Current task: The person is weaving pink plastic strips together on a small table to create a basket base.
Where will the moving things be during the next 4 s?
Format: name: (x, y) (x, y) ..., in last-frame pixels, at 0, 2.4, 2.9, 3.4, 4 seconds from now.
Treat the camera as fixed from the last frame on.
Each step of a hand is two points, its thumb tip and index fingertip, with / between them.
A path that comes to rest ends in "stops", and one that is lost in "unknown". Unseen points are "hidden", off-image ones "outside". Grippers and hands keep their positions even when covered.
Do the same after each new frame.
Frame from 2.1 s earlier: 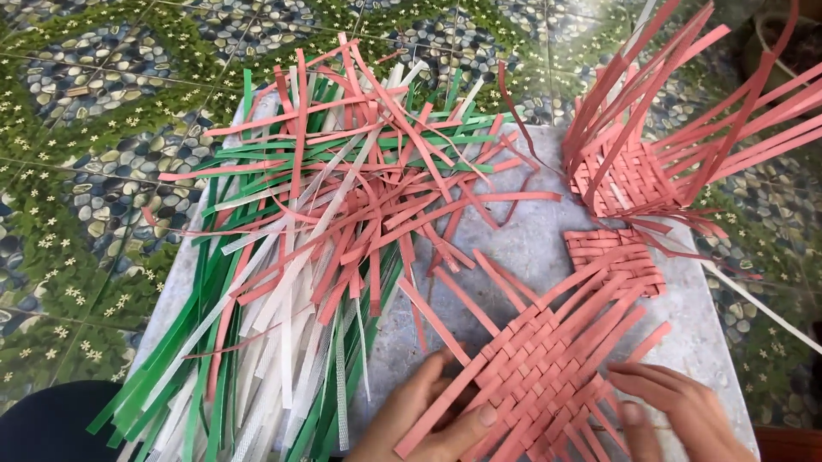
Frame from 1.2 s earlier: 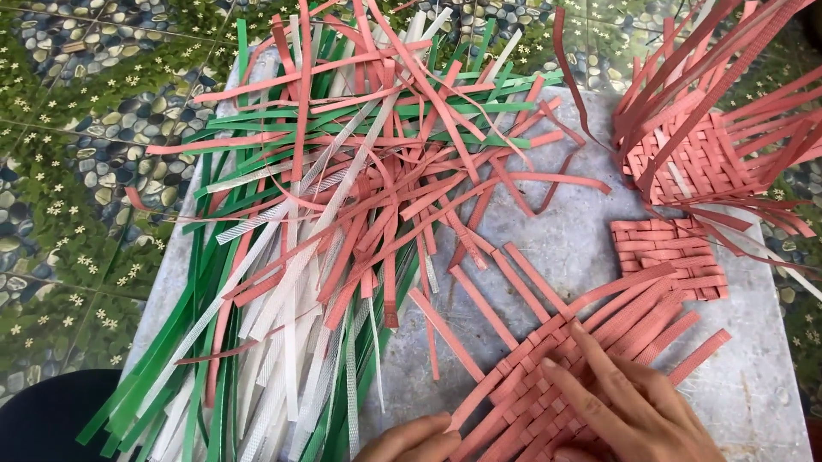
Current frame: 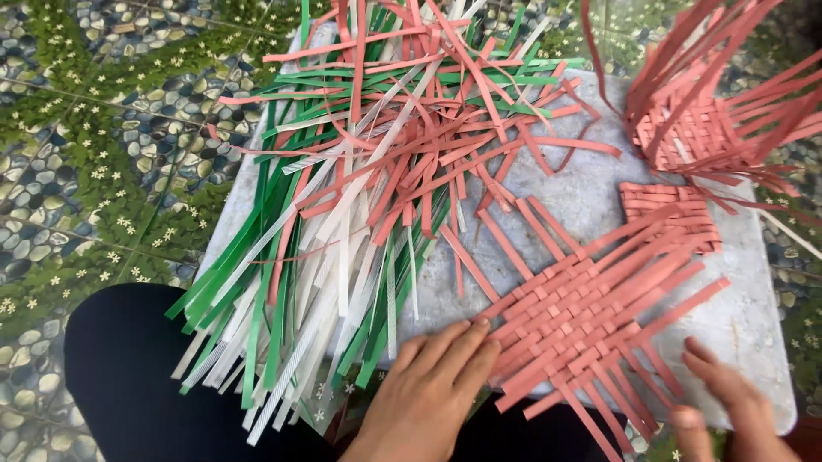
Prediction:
flat pink woven base with loose strip ends: (565, 318) hidden (577, 332) (561, 328) (570, 333)
left hand: (463, 398)/(494, 342) outside (509, 435)/(529, 426) (510, 436)/(518, 386) (558, 366)/(542, 356)

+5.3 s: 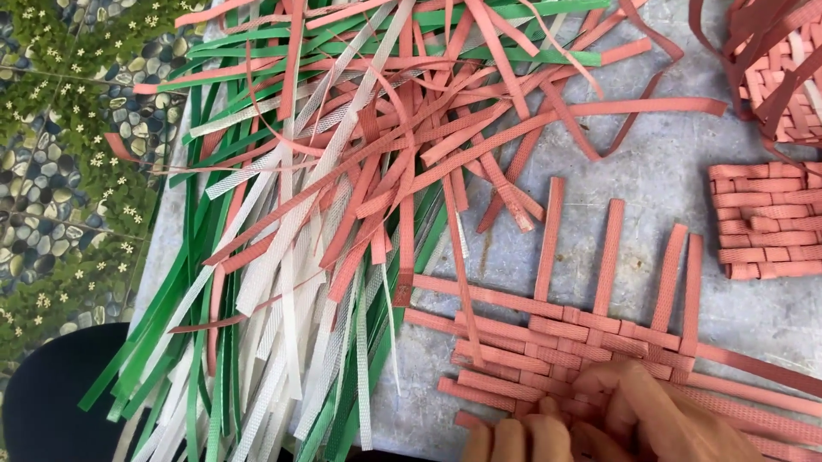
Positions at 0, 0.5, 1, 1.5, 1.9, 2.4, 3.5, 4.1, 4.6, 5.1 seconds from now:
left hand: (538, 398)/(536, 440) (534, 399)/(540, 421) (525, 408)/(550, 403) (546, 401)/(542, 408) (536, 402)/(558, 408) (533, 413)/(546, 420) (550, 383)/(522, 436) (543, 410)/(510, 448) (532, 422)/(539, 437) (530, 445)/(526, 397)
right hand: (576, 417)/(579, 400) (591, 439)/(569, 381) (581, 433)/(569, 381) (584, 431)/(569, 376) (586, 429)/(571, 376) (577, 431)/(564, 376) (582, 414)/(563, 375) (583, 422)/(556, 335) (586, 425)/(552, 341) (583, 432)/(566, 349)

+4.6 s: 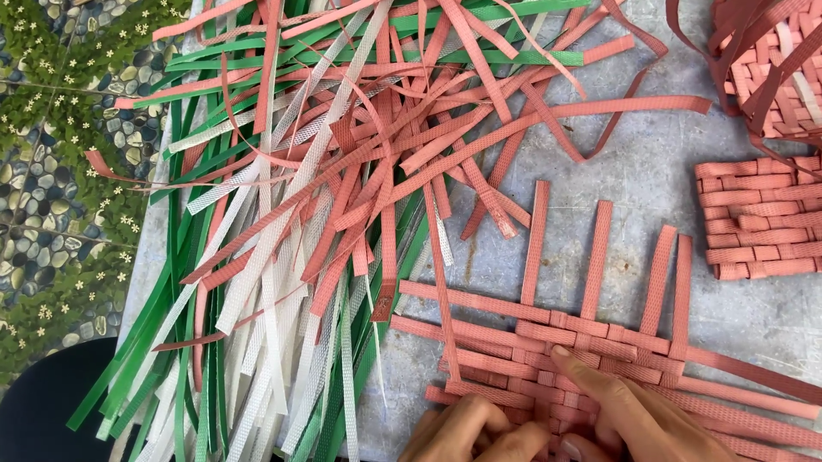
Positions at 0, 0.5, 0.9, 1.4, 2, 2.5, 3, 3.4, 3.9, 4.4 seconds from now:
flat pink woven base with loose strip ends: (591, 386) (591, 390) (592, 392) (590, 399) (604, 408) (612, 436) (610, 434) (612, 450) (608, 442) (617, 454)
left hand: (526, 434)/(532, 450) (526, 455)/(521, 406) (536, 432)/(514, 453) (538, 440)/(535, 439) outside/(556, 385) outside/(574, 461) outside outside outside outside
right hand: (581, 435)/(544, 351) (579, 440)/(560, 356) (578, 442)/(559, 356) (583, 444)/(561, 356) outside outside outside outside outside outside

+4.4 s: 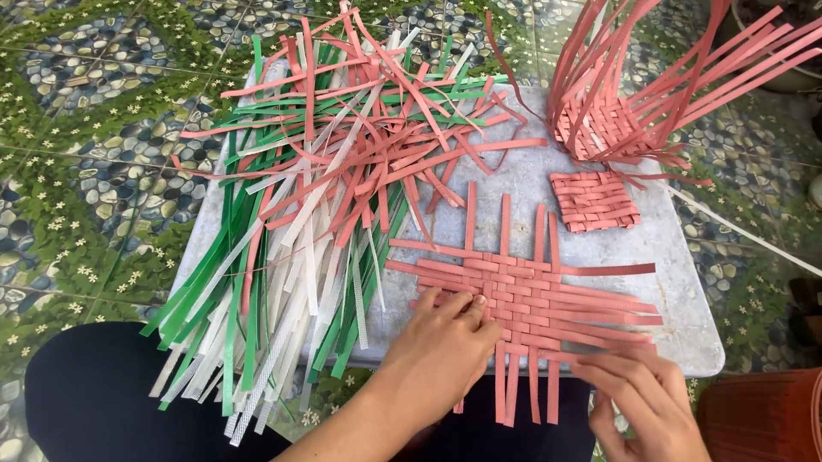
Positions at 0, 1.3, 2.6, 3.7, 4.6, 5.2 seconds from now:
left hand: (484, 351)/(491, 335) (488, 357)/(492, 331) (511, 346)/(500, 292) (510, 351)/(516, 297) (510, 289)/(508, 300) (518, 295)/(517, 303)
right hand: (601, 387)/(571, 366) (548, 384)/(527, 375) (528, 332)/(522, 321) (551, 329)/(536, 320) (539, 334)/(540, 318) (551, 321)/(539, 324)

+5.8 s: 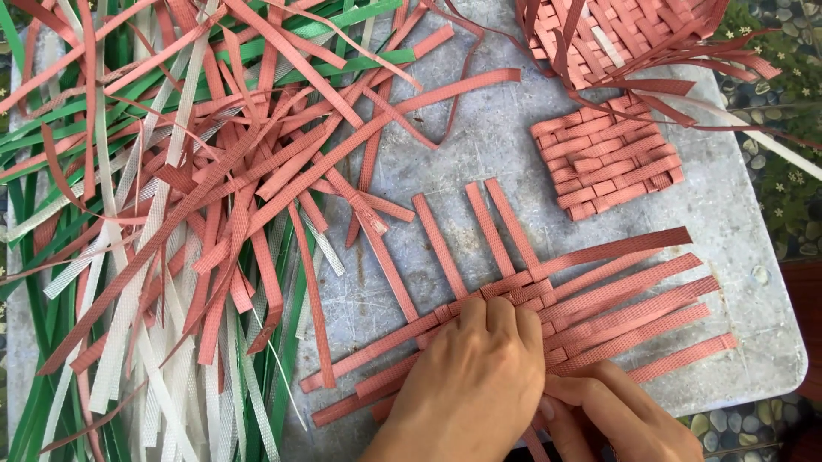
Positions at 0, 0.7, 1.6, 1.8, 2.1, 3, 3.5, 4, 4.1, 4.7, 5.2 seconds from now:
left hand: (506, 336)/(509, 341) (499, 343)/(509, 360) (494, 351)/(513, 347) (508, 339)/(513, 343) (512, 335)/(509, 349) (514, 337)/(513, 345) (482, 355)/(500, 361) (485, 351)/(497, 348) (484, 355)/(497, 347) (495, 386)/(499, 352) (498, 376)/(501, 352)
right hand: (547, 383)/(533, 389) (550, 389)/(544, 406) (551, 399)/(541, 397) (552, 397)/(541, 400) (554, 394)/(536, 396) (549, 384)/(536, 391) (546, 401)/(550, 378) (544, 399)/(539, 375) (540, 400)/(535, 369) (546, 398)/(545, 371) (560, 407)/(554, 387)

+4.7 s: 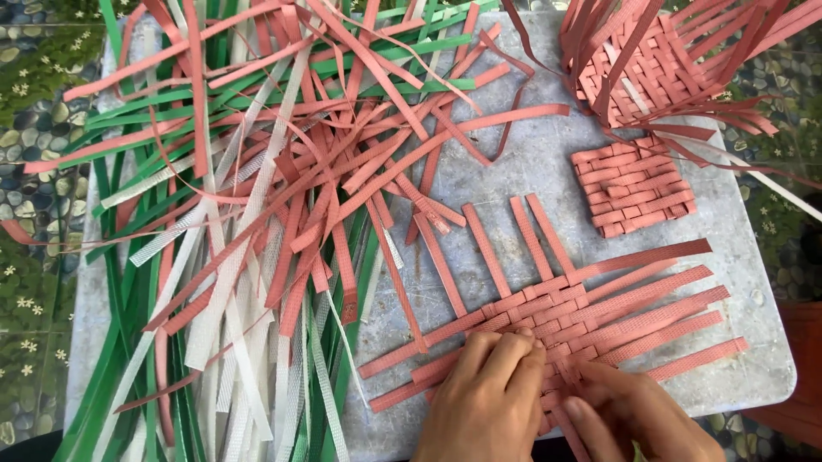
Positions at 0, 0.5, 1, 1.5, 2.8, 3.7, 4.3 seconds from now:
flat pink woven base with loose strip ends: (539, 336) (541, 337) (538, 337) (539, 337) (538, 340) (546, 350) (521, 366)
left hand: (536, 375)/(541, 345) (540, 365)/(543, 344) (543, 364)/(563, 352) (540, 362)/(556, 352) (563, 377)/(568, 352) outside/(588, 439) (563, 456)/(582, 414)
right hand: (576, 392)/(575, 368) (584, 403)/(579, 385) (581, 402)/(578, 374) (586, 418)/(592, 409) (583, 407)/(607, 422) (645, 457)/(644, 439) outside/(622, 460)

